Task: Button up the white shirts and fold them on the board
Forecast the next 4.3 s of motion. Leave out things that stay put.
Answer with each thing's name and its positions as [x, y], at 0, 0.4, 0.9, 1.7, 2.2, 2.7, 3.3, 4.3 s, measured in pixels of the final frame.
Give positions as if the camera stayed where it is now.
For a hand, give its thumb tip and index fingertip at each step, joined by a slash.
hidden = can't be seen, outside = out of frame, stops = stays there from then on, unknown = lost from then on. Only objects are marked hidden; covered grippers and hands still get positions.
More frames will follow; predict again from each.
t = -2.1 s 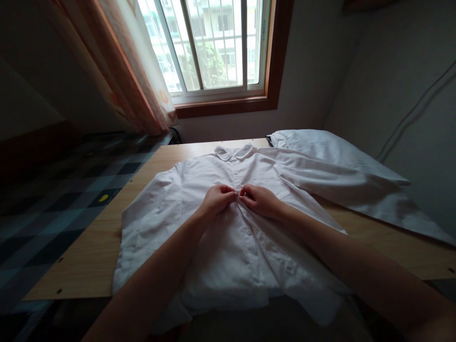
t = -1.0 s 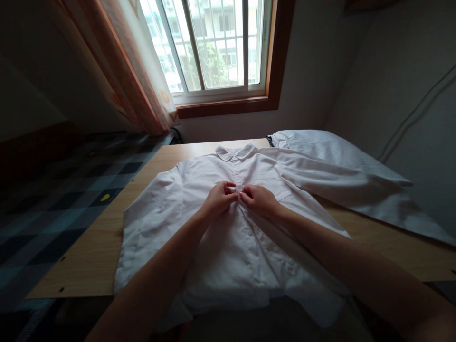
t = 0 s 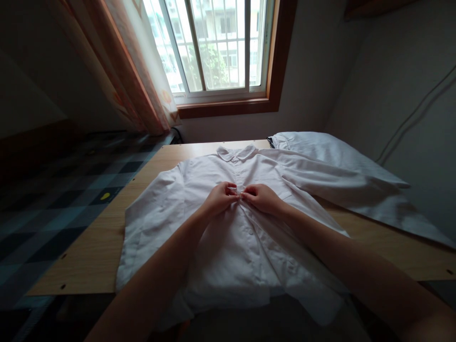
white button-up shirt: [241, 214] [241, 214] [240, 214] [241, 213] [239, 205] [239, 199] [239, 192] [240, 195]
left hand: [241, 198]/[238, 188] [241, 198]/[237, 188] [242, 197]/[238, 189] [232, 187]/[230, 179] [230, 179]/[227, 172] unknown
right hand: [242, 195]/[242, 200] [245, 194]/[244, 197] [244, 197]/[241, 197] [250, 189]/[251, 178] [247, 180]/[249, 172] unknown

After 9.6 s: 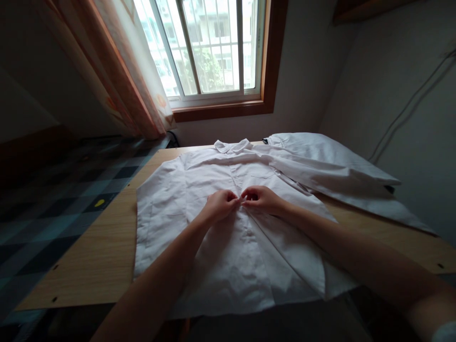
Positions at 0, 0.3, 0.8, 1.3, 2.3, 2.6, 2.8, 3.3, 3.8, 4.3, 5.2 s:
left hand: [239, 200]/[236, 206] [239, 199]/[236, 206] [238, 199]/[237, 203] [236, 198]/[239, 203] [239, 198]/[238, 202] [239, 197]/[237, 203] [239, 198]/[238, 201] [237, 199]/[234, 190] stops
right hand: [243, 203]/[241, 201] [246, 199]/[241, 200] [245, 199]/[241, 199] [242, 201]/[239, 201] [240, 198]/[244, 204] [240, 198]/[244, 204] [239, 199]/[243, 203] [242, 198]/[244, 203] [240, 198]/[243, 203] [242, 198]/[243, 200] [243, 192]/[242, 181]

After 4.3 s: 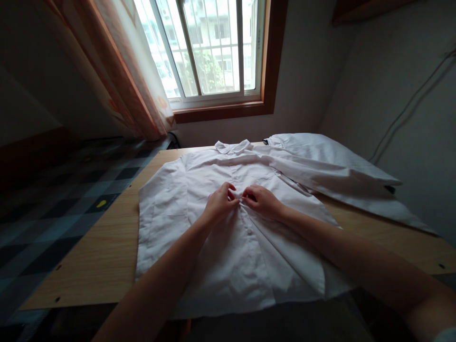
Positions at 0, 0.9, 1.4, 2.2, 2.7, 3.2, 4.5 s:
white button-up shirt: [240, 201] [240, 198] [238, 187] [238, 191] stops
right hand: [243, 199]/[243, 201] [244, 193]/[242, 182] [241, 182]/[240, 173] [247, 200]/[243, 200] [262, 214]/[267, 213] [256, 226]/[254, 224] [247, 226]/[246, 215]

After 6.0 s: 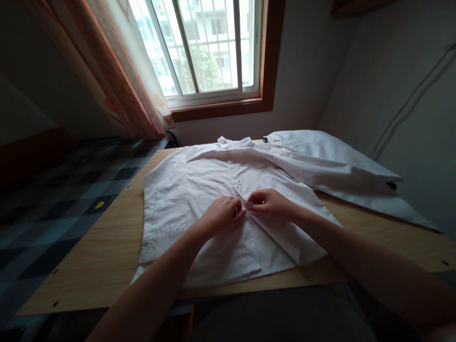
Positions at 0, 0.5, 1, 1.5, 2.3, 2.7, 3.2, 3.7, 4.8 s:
right hand: [250, 207]/[248, 209] [250, 211]/[249, 212] [250, 211]/[245, 209] [248, 205]/[243, 207] [244, 204]/[242, 206] [244, 204]/[242, 206] [244, 208]/[242, 208] [245, 208]/[240, 214] [242, 206]/[245, 214]

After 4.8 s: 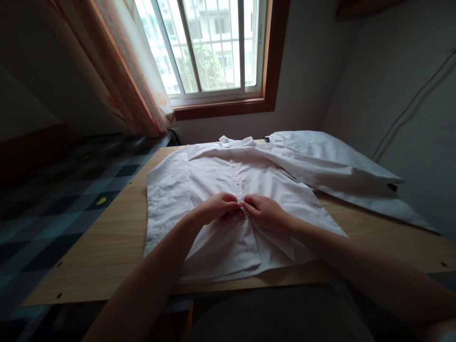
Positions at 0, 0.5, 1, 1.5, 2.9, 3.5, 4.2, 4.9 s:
left hand: [247, 206]/[238, 213] [248, 210]/[238, 213] [246, 216]/[237, 217] [246, 222]/[236, 219] [245, 203]/[242, 185] [226, 227]/[234, 213] [208, 291]/[218, 276] [184, 284]/[197, 280]
right hand: [243, 205]/[246, 212] [244, 204]/[246, 212] [250, 221]/[259, 219] [256, 235]/[257, 227] [252, 199]/[251, 187] [271, 210]/[268, 195] [314, 271]/[297, 257] [335, 258]/[322, 256]

